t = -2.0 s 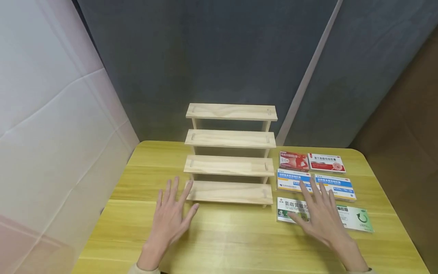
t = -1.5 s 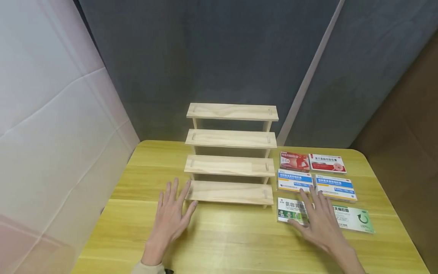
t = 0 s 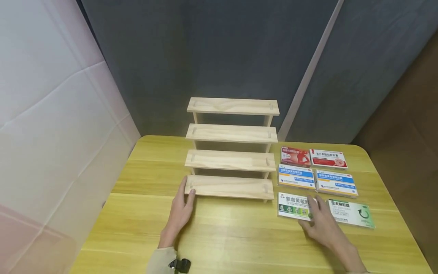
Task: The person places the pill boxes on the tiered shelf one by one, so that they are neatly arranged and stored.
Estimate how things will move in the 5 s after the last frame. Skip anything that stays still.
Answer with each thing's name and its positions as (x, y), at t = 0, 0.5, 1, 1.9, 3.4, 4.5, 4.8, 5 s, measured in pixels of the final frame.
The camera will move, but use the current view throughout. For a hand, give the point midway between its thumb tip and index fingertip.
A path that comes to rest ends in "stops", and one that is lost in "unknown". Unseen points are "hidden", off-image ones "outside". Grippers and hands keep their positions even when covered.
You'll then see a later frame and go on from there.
white pill box with green picture stripe: (297, 206) (297, 207) (298, 207) (305, 199) (306, 169) (293, 153) (289, 151) (285, 149)
right hand: (293, 207) (297, 208) (298, 210) (309, 205) (307, 182) (294, 166) (290, 163) (287, 161)

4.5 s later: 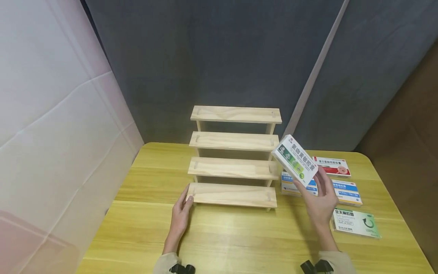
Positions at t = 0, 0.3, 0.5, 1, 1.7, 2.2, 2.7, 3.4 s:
white pill box with green picture stripe: (296, 161) (292, 158) (288, 156) (278, 150) (264, 139) (254, 132) (243, 125) (231, 116)
right hand: (297, 173) (293, 170) (290, 168) (280, 162) (268, 150) (259, 138) (249, 130) (237, 119)

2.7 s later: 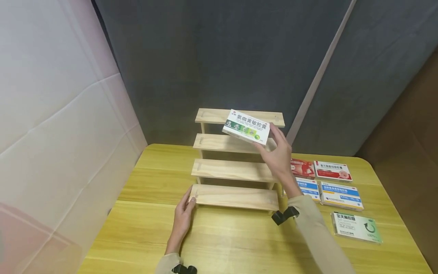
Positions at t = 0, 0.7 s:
white pill box with green picture stripe: (246, 128) (235, 119)
right hand: (252, 133) (241, 122)

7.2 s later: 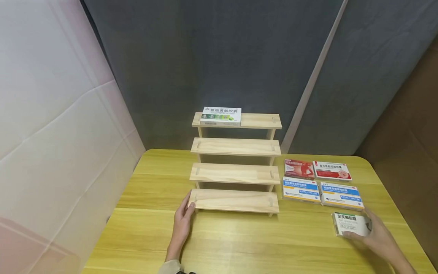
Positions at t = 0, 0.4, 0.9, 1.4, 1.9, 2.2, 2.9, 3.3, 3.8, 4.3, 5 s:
white and green pill box with ring logo: (357, 226) (357, 226) (357, 226) (354, 226) (348, 217) (340, 205) (329, 178) (322, 170) (312, 155) (302, 142) (291, 131)
right hand: (342, 217) (349, 223) (355, 227) (355, 228) (349, 220) (344, 211) (332, 185) (325, 176) (316, 160) (307, 148) (294, 137)

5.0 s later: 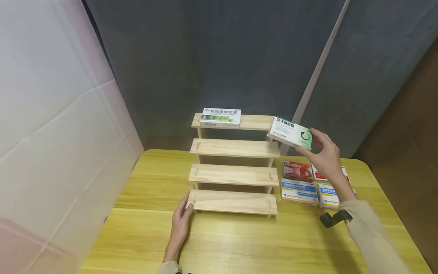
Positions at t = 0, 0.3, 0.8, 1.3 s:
white and green pill box with ring logo: (291, 133) (284, 130) (276, 124) (268, 120)
right hand: (293, 139) (287, 134) (280, 127) (272, 122)

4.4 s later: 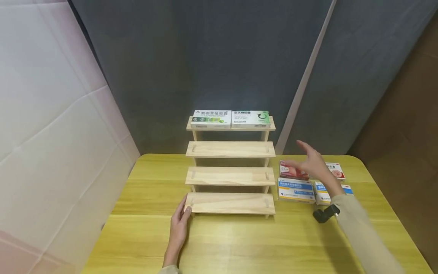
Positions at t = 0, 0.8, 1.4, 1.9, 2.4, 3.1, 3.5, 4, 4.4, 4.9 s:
blue and white pill box: (296, 190) (296, 190) (296, 190) (293, 190) (292, 190) (293, 191) (296, 183) (298, 179) (299, 175) (297, 168)
right hand: (281, 151) (286, 176) (287, 185) (289, 191) (289, 191) (292, 192) (296, 187) (299, 182) (303, 180) (302, 174)

